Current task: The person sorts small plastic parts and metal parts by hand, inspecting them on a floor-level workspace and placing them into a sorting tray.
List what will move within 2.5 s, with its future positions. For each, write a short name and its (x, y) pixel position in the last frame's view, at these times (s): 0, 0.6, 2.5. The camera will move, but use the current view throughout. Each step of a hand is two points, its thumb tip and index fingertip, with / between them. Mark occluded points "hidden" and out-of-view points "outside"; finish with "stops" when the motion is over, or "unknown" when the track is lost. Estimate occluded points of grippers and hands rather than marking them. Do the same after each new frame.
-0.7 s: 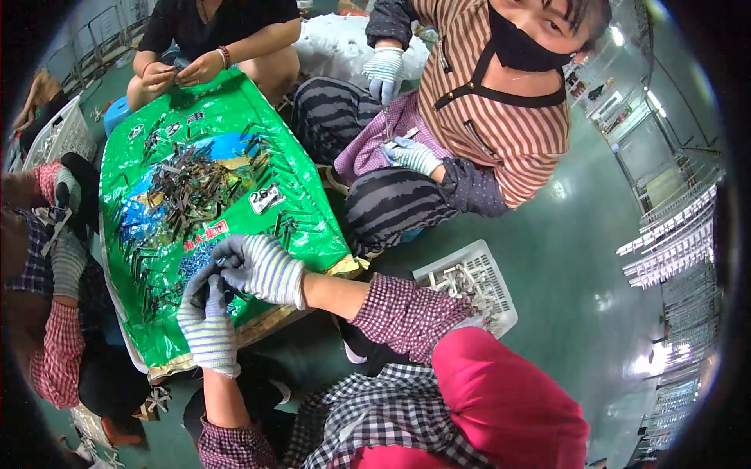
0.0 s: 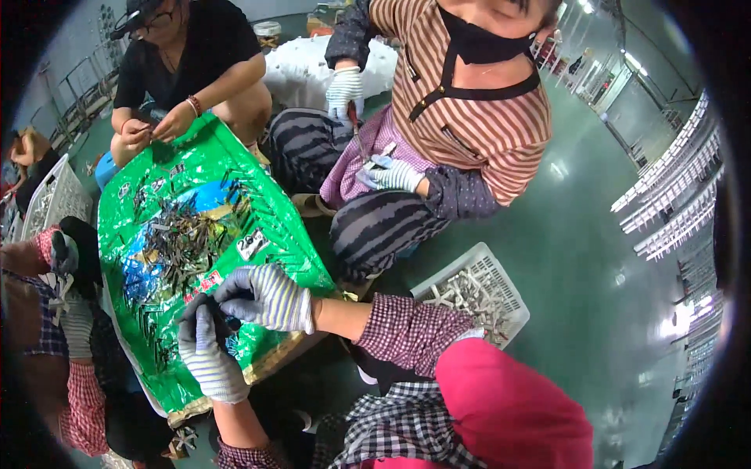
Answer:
small dark plastic clip part: (215, 312) (224, 321) (235, 311)
left hand: (202, 311)/(202, 297) (208, 312)/(210, 295) (230, 316)/(228, 298)
right hand: (227, 310)/(218, 300) (229, 310)/(218, 304) (236, 308)/(234, 296)

